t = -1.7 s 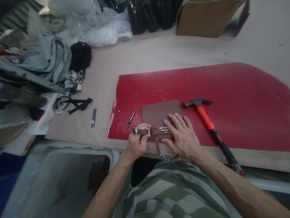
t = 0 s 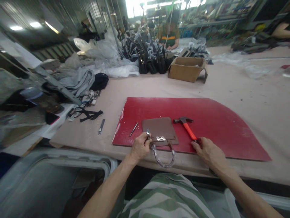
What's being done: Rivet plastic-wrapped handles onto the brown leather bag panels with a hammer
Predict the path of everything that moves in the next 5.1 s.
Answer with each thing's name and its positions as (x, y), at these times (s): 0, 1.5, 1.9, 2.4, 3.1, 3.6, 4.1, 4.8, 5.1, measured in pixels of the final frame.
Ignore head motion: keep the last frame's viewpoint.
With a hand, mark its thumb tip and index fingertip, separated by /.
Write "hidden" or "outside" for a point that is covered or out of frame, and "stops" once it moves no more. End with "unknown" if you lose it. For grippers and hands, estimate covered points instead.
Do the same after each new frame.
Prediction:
claw hammer with orange and black handle: hidden (176, 139) (193, 135) (198, 139) stops
two-pronged metal punch: (148, 135) (150, 136) (148, 137) (148, 138) (159, 131) (165, 131) stops
left hand: (149, 140)/(152, 137) (149, 140)/(152, 139) (149, 139)/(152, 137) (149, 140)/(152, 138) (165, 135)/(166, 133) (171, 134)/(172, 132) stops

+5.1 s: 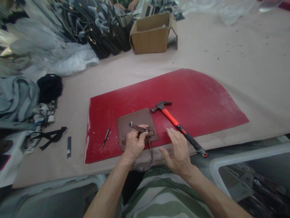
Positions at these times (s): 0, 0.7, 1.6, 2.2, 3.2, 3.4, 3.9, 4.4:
claw hammer with orange and black handle: (176, 124) (174, 128) (198, 130) (206, 124) (187, 121) stops
two-pronged metal punch: (138, 128) (146, 129) (149, 126) (152, 126) (147, 126) (112, 121) (94, 132) (92, 135)
left hand: (145, 132)/(148, 129) (149, 134)/(151, 130) (150, 134)/(153, 133) (151, 134)/(154, 132) (148, 132)/(151, 130) (119, 122)/(123, 122) (92, 138)/(93, 140) (125, 145)/(129, 144)
right hand: (161, 147)/(168, 130) (171, 134)/(172, 131) (195, 139)/(205, 150) (205, 146)/(216, 158) (150, 139)/(148, 125) (148, 140)/(147, 127) (149, 136)/(147, 133) (148, 136)/(147, 137)

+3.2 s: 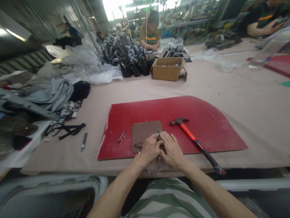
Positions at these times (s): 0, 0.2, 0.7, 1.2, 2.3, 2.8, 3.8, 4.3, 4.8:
two-pronged metal punch: (159, 134) (132, 124) (110, 132) (109, 134) stops
flat dark steel chisel: (84, 142) (84, 142) (84, 142) (84, 142) (84, 142) (84, 142) (84, 142) (88, 138) (92, 133)
left hand: (159, 140)/(163, 139) (139, 126)/(140, 127) (110, 136)/(108, 139) (137, 148)/(140, 148) (134, 154)/(140, 149) (130, 149)/(134, 144) (103, 130)/(102, 132) unknown
right hand: (160, 147)/(159, 134) (157, 147)/(157, 136) (159, 144)/(157, 142) (158, 144)/(156, 145) (151, 152)/(150, 142) (150, 150)/(150, 140) (150, 149)/(149, 139) (150, 149)/(149, 138) (150, 152)/(151, 138)

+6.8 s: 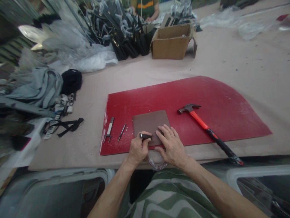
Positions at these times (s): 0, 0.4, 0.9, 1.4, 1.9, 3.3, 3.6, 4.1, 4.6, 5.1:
claw hammer with orange and black handle: (206, 128) (206, 128) (206, 128) (205, 134) (187, 152) (203, 128) stops
flat dark steel chisel: (145, 136) (145, 135) (148, 136) (148, 138) (147, 139) (146, 144) (147, 145) (145, 141) (148, 140) (152, 138)
left hand: (148, 137)/(151, 135) (148, 137)/(151, 136) (150, 138)/(153, 136) (151, 138)/(153, 137) (151, 138)/(153, 137) (149, 142)/(151, 139) (149, 143)/(152, 141) (148, 141)/(150, 138) (150, 140)/(152, 138) (153, 138)/(155, 137)
right hand: (156, 146)/(156, 132) (157, 146)/(156, 132) (182, 134)/(183, 121) (199, 136)/(202, 137) (193, 153)/(199, 160) (158, 146)/(161, 130) stops

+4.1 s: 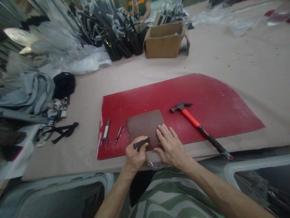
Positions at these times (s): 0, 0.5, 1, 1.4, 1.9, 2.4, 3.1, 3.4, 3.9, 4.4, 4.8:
claw hammer with orange and black handle: (198, 125) (198, 125) (198, 125) (198, 125) (202, 131) (188, 157) (199, 145) (195, 137) (193, 128) stops
flat dark steel chisel: (141, 143) (143, 142) (147, 138) (150, 136) (150, 135) (150, 137) (150, 136) (151, 136) (149, 137) (103, 134) (86, 141)
left hand: (145, 142)/(147, 139) (147, 141)/(149, 139) (150, 139)/(152, 137) (151, 139)/(153, 137) (151, 139)/(153, 136) (150, 139)/(153, 136) (151, 139)/(153, 137) (151, 139)/(153, 137) (151, 139)/(153, 138) (108, 135)/(108, 134) (86, 145)/(88, 145)
right hand: (156, 147)/(156, 130) (155, 147)/(156, 131) (156, 146)/(156, 130) (182, 132)/(183, 121) (195, 134)/(197, 133) (193, 153)/(202, 161) (196, 148)/(203, 157) (192, 141)/(198, 146) (166, 136)/(166, 123) (156, 146)/(155, 128) (156, 142)/(155, 127)

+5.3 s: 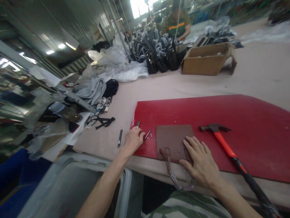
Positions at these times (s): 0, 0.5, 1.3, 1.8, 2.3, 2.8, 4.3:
claw hammer with orange and black handle: (232, 155) (232, 155) (232, 155) (232, 155) (232, 157) (254, 160) (234, 155)
slim round metal hole punch: (147, 136) (150, 135) (172, 144) (175, 146) (177, 148) (178, 149) (175, 146)
left hand: (143, 132)/(142, 133) (152, 134)/(151, 135) (173, 145)/(175, 146) (175, 148)/(179, 150) (178, 150)/(180, 151) (178, 151)/(181, 151) (174, 144)/(175, 146)
right hand: (183, 157)/(184, 141) (182, 160)/(184, 142) (182, 161)/(184, 142) (182, 161)/(183, 143) (232, 162)/(233, 161) (238, 163)/(242, 175) (185, 163)/(184, 146)

